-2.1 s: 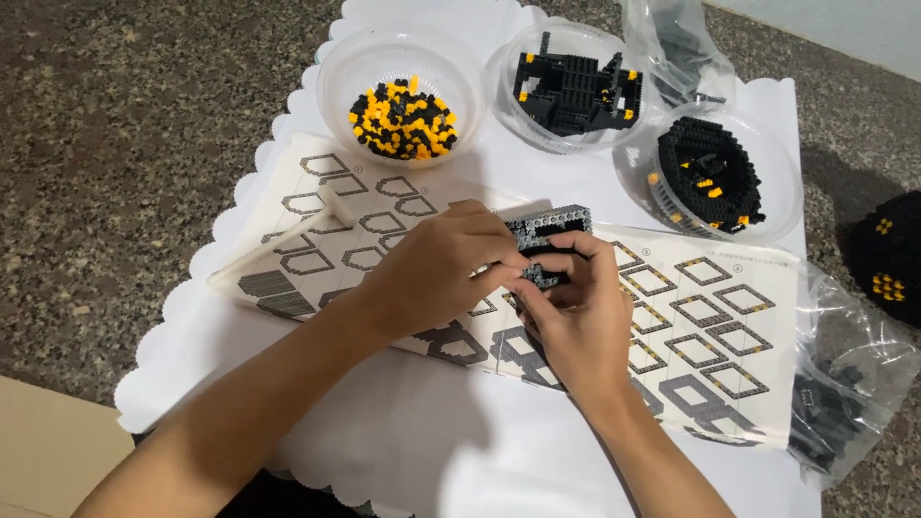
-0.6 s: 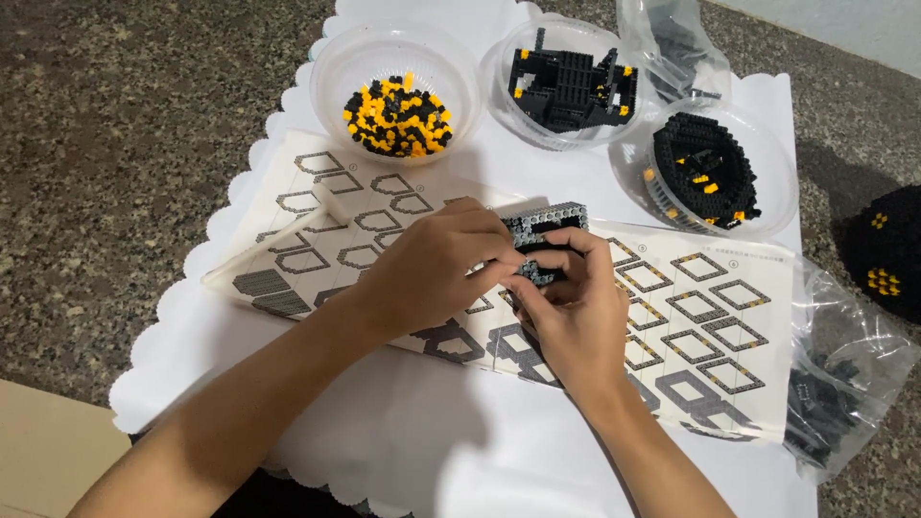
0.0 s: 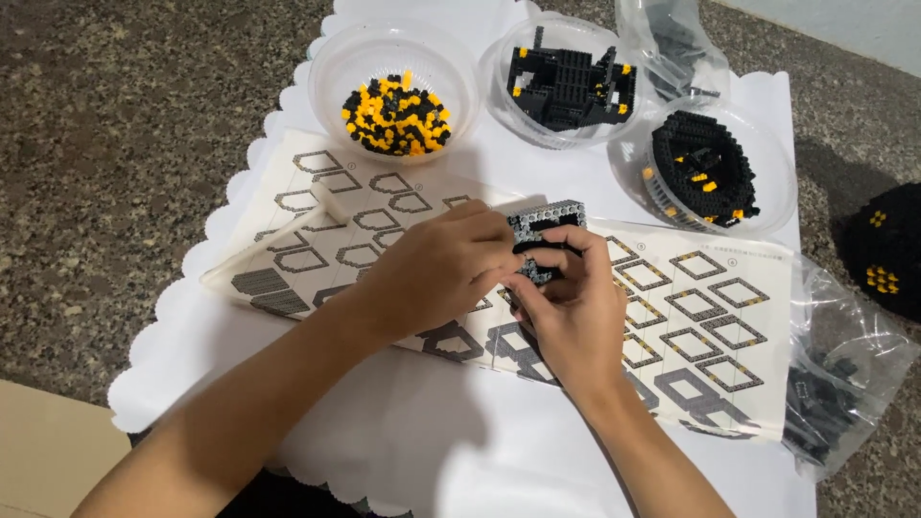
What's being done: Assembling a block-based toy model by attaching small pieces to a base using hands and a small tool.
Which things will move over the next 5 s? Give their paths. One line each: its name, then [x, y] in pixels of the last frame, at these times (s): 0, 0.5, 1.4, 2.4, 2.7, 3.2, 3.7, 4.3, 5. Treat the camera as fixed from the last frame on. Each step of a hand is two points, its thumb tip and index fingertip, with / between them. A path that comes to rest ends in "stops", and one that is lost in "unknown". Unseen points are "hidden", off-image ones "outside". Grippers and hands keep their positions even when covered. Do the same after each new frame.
small white mallet: [283, 233] [283, 233] [522, 222] [531, 237] [507, 253] [531, 233] [518, 245] [543, 253] [523, 248]
left hand: [502, 255]/[504, 270] [355, 227]/[341, 196] [490, 247]/[512, 217] [500, 253]/[531, 225] [490, 250]/[516, 223] [503, 248]/[530, 218] [496, 247]/[521, 223] [529, 252]/[546, 232] [499, 246]/[524, 220]

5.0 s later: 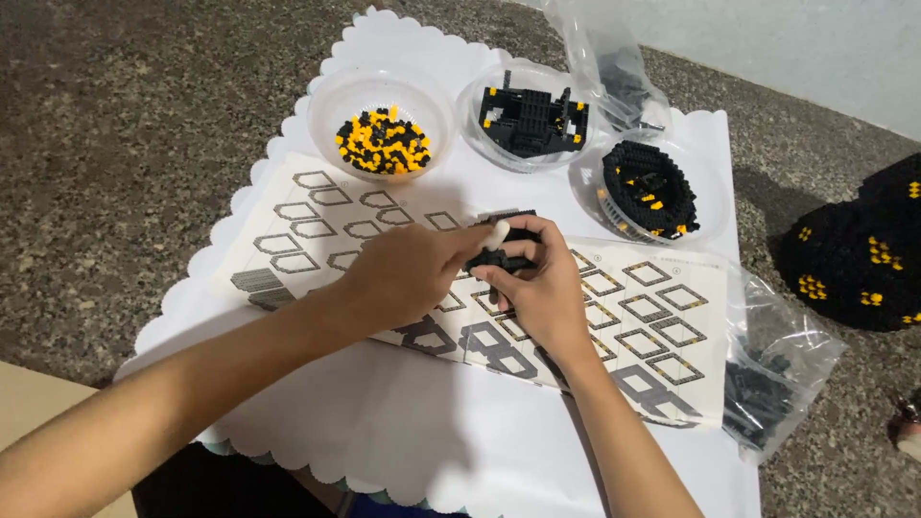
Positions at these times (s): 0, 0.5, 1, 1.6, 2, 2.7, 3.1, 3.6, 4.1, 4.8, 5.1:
black box-shaped block assembly: [502, 243] [498, 246] [500, 243] [493, 236] [517, 233] stops
small white mallet: [484, 242] [470, 226] [465, 234] [401, 246] [361, 253] stops
left hand: [465, 243]/[488, 223] [454, 245]/[472, 219] [453, 247]/[472, 224] [407, 244]/[416, 220] [506, 236]/[503, 189] [499, 236]/[506, 195] [498, 234]/[508, 200] [491, 229]/[497, 197] [497, 227]/[507, 194] stops
right hand: [475, 272]/[506, 230] [475, 270]/[505, 229] [476, 271]/[506, 228] [475, 270]/[509, 231] [490, 259]/[534, 230] [488, 254]/[521, 240] [487, 258]/[520, 247] [484, 252]/[516, 238] [484, 253]/[529, 237] [500, 253]/[542, 235] [484, 254]/[524, 237]

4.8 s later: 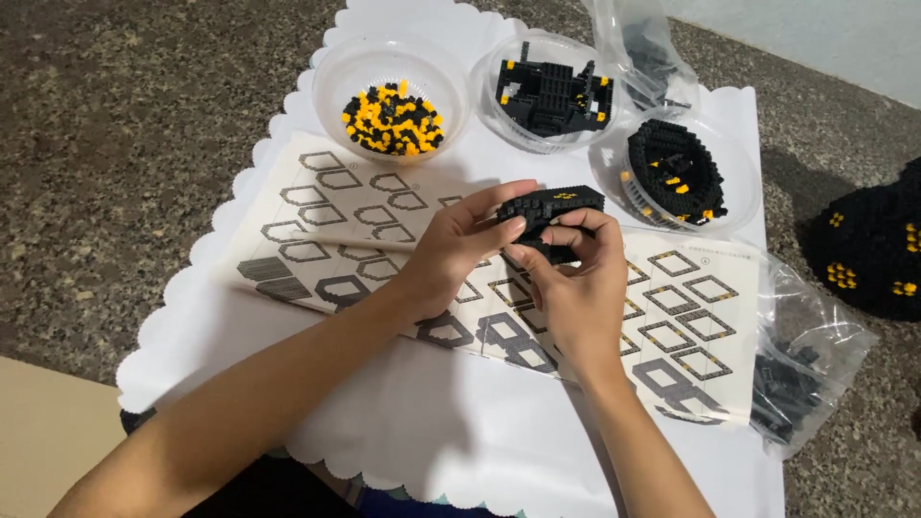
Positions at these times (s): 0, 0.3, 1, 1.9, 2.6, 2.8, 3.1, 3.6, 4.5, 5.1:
black box-shaped block assembly: [548, 220] [545, 216] [540, 221] [541, 221] [537, 213] [542, 209] [551, 193] [554, 186] [607, 197] [593, 196]
left hand: [522, 221]/[534, 185] [524, 222]/[537, 179] [518, 227]/[526, 186] [516, 214]/[521, 186] [514, 218]/[506, 195] [518, 223]/[519, 179] [508, 217]/[517, 171] [539, 235]/[540, 206] [574, 240]/[591, 223] [580, 251]/[584, 228]
right hand: [523, 242]/[568, 222] [508, 244]/[551, 225] [516, 249]/[545, 234] [510, 247]/[543, 215] [507, 252]/[552, 206] [510, 252]/[564, 200] [504, 250]/[588, 177] [525, 247]/[575, 179] [575, 242]/[646, 188] [566, 242]/[632, 181]

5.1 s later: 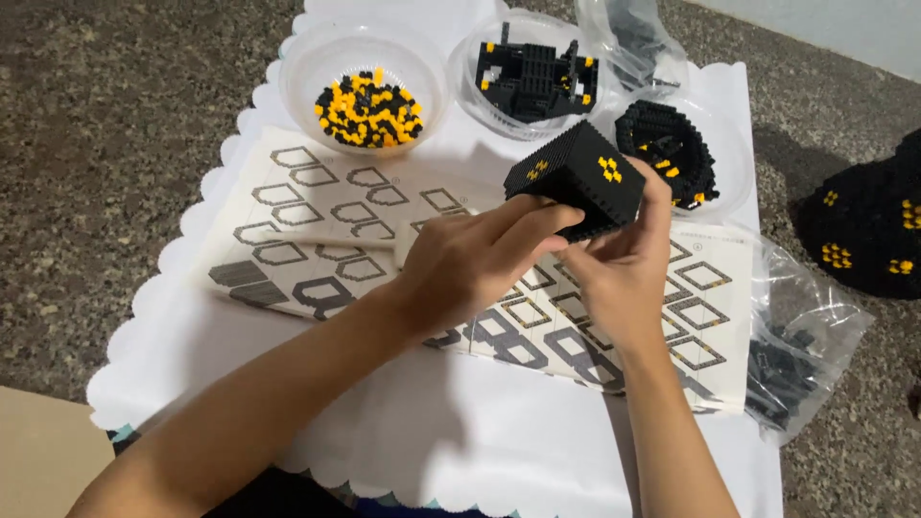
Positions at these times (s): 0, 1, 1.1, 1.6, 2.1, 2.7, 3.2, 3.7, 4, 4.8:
black box-shaped block assembly: [576, 181] [551, 172] [549, 174] [522, 193] [522, 189] [523, 187] [526, 188] [530, 186] [536, 182] [519, 189]
left hand: [564, 241]/[566, 216] [538, 221]/[545, 206] [535, 221]/[545, 201] [501, 228]/[524, 216] [500, 222]/[528, 207] [511, 223]/[526, 198] [501, 240]/[535, 202] [481, 226]/[535, 194] [507, 230]/[540, 191] [497, 232]/[516, 203]
right hand: [550, 231]/[617, 163] [533, 234]/[599, 149] [532, 236]/[592, 149] [513, 254]/[561, 156] [511, 251]/[560, 152] [516, 248]/[562, 165] [519, 249]/[570, 165] [518, 246]/[545, 170] [524, 244]/[553, 166] [508, 246]/[558, 163]

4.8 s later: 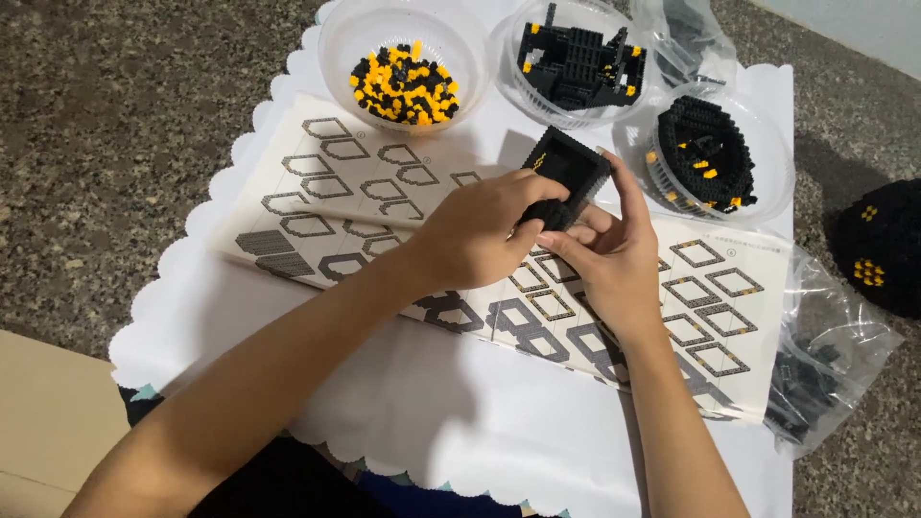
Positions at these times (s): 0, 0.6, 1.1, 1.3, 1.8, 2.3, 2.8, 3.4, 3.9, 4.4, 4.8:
black box-shaped block assembly: [561, 178] [573, 173] [575, 169] [582, 167] [585, 162] [564, 178] stops
left hand: [534, 221]/[557, 192] [541, 216]/[568, 178] [544, 213]/[565, 171] [547, 209]/[565, 170] [558, 206]/[582, 176] [542, 227]/[571, 192] [545, 228]/[581, 181] [546, 219]/[576, 172] [552, 195]/[563, 186] [563, 196]/[567, 183] [554, 193]/[567, 182]
right hand: [545, 236]/[604, 154] [550, 230]/[605, 161] [550, 232]/[615, 158] [550, 229]/[625, 153] [545, 226]/[626, 144] [545, 238]/[610, 157] [548, 242]/[604, 162] [551, 238]/[607, 154] [552, 235]/[607, 162] [551, 234]/[608, 161] [540, 227]/[597, 156]

